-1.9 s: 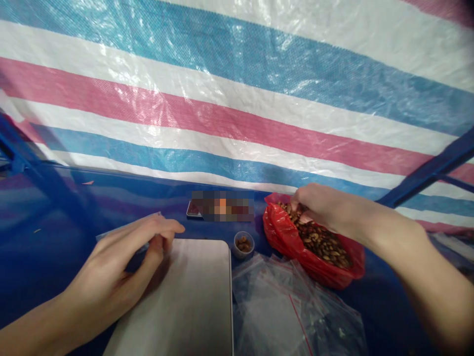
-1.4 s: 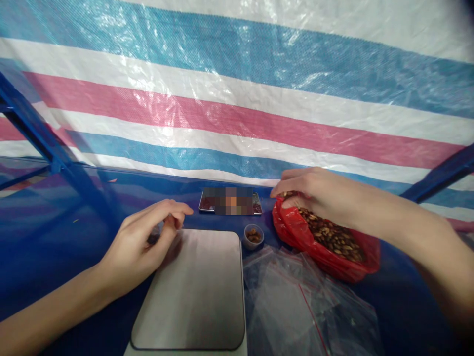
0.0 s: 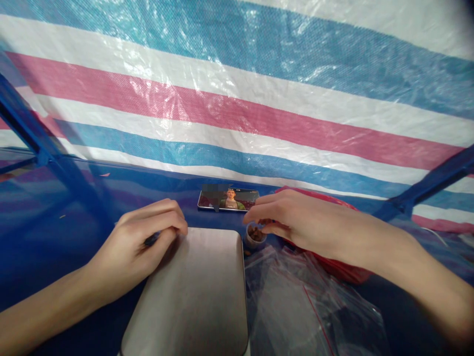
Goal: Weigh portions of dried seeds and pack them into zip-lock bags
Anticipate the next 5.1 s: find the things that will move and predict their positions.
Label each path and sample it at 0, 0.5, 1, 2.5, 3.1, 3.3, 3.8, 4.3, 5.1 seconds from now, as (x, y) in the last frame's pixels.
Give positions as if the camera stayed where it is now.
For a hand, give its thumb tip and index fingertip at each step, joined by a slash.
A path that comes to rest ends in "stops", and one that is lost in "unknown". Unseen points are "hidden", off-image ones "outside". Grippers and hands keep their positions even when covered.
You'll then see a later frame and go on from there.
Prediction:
left hand: (178, 222)/(185, 241) (173, 221)/(180, 237) (174, 221)/(179, 240) (170, 215)/(180, 232) (150, 197)/(164, 213) (150, 195)/(164, 212) (151, 197)/(164, 214) (159, 204)/(171, 222) (166, 217)/(170, 233)
right hand: (262, 226)/(258, 245) (267, 256)/(274, 270) (245, 252)/(250, 264) (332, 241)/(320, 224) (319, 219)/(311, 222) (321, 213)/(312, 216) (326, 213)/(314, 213) (296, 201)/(283, 201) (254, 229)/(243, 227)

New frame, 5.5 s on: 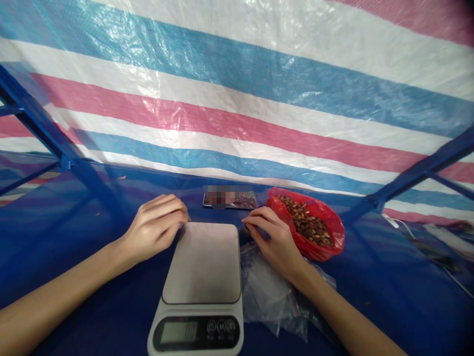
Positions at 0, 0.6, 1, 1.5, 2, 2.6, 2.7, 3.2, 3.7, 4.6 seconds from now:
right hand: (251, 225)/(243, 224) (259, 230)/(246, 222) (258, 235)/(244, 220) (261, 231)/(250, 213) (261, 229)/(265, 207) (270, 238)/(258, 239) (267, 270)/(256, 292) (252, 333)/(241, 354) (249, 337)/(237, 350) (251, 324)/(234, 346)

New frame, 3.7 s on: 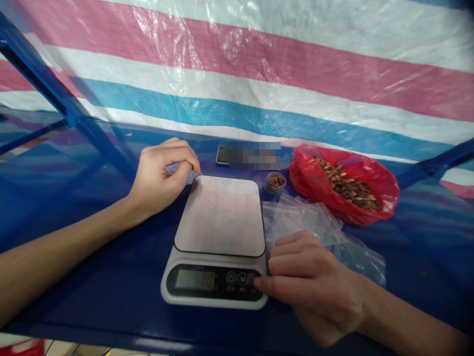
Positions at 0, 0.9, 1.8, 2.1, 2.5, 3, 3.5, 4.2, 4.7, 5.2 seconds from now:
small clear plastic cup: (276, 183) (276, 183) (276, 183) (275, 180) (265, 176) (230, 200) stops
small clear zip-lock bag: hidden hidden hidden hidden hidden hidden (295, 220) (275, 154) (197, 145) (185, 164)
left hand: (187, 160)/(200, 176) (188, 162)/(201, 178) (192, 166)/(204, 182) (189, 164)/(200, 181) (178, 155)/(191, 167) (181, 157)/(193, 169) (185, 160)/(196, 173) (185, 151)/(203, 160) (196, 151)/(204, 106) (194, 162)/(209, 140)
right hand: (277, 293)/(261, 304) (279, 279)/(259, 300) (273, 188)/(282, 159) (274, 184)/(272, 169) (270, 179)/(274, 146) (269, 205)/(261, 170) (276, 209)/(274, 193) (305, 131)/(300, 134) (207, 150)/(201, 158) (211, 171)/(194, 180)

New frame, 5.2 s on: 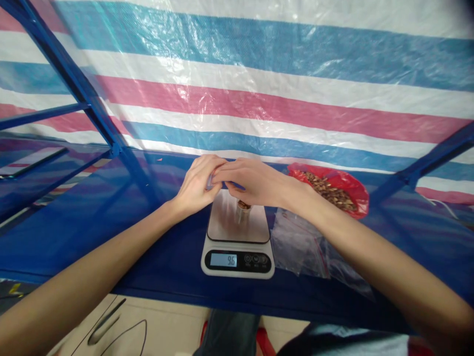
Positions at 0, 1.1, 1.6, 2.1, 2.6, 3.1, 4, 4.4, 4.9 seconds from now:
small clear plastic cup: (244, 207) (244, 207) (244, 207) (244, 207) (244, 207) (244, 207) (244, 207) (244, 204) (244, 196)
small clear zip-lock bag: (214, 182) (215, 178) (215, 179) (216, 181) (216, 180) (220, 181) (223, 186) stops
left hand: (218, 180)/(228, 165) (221, 174)/(225, 170) (224, 177)/(225, 173) (224, 178)/(225, 173) (223, 178)/(225, 173) (224, 182)/(225, 171) (227, 185)/(231, 177) (233, 194)/(234, 180) (233, 189)/(234, 183)

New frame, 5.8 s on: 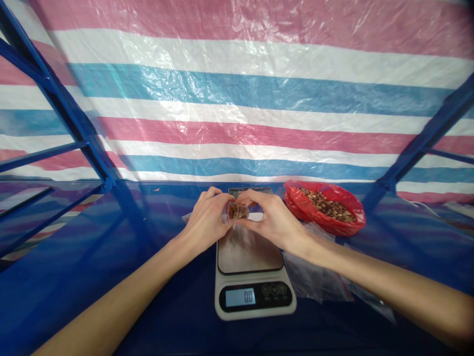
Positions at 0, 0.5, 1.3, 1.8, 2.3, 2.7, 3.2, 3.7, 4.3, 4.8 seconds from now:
small clear plastic cup: (238, 211) (234, 208) (248, 188) (267, 197) (275, 207) stops
small clear zip-lock bag: (226, 214) (223, 214) (220, 208) (218, 210) (255, 242) (258, 257) (259, 251) (262, 257) (263, 264) (224, 230)
left hand: (232, 216)/(237, 205) (231, 216)/(234, 206) (233, 207)/(233, 201) (231, 206)/(232, 198) (252, 218)/(261, 213) (268, 224)/(268, 249) (251, 215)/(249, 229) (265, 225)/(263, 236) (265, 235)/(264, 250) (225, 203)/(223, 211)
right hand: (235, 221)/(237, 210) (234, 213)/(223, 206) (247, 194)/(234, 180) (265, 202)/(269, 201) (275, 225)/(274, 217) (276, 234)/(278, 249) (275, 215)/(281, 235) (269, 226)/(268, 240) (268, 235)/(271, 252) (293, 203)/(288, 218)

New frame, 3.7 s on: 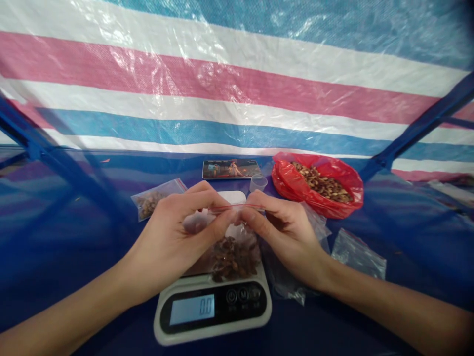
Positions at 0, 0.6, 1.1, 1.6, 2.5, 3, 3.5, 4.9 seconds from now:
small clear zip-lock bag: (233, 247) (233, 258) (183, 214) (163, 182) stops
left hand: (235, 210)/(232, 225) (233, 226)/(230, 246) (174, 178)/(171, 190) (149, 158)/(137, 158) unknown
right hand: (241, 212)/(239, 231) (237, 227)/(240, 251) (280, 177)/(271, 200) (309, 152)/(315, 173) (298, 172)/(283, 171) (304, 163)/(295, 169) (267, 156)/(266, 157) (303, 166)/(299, 171)

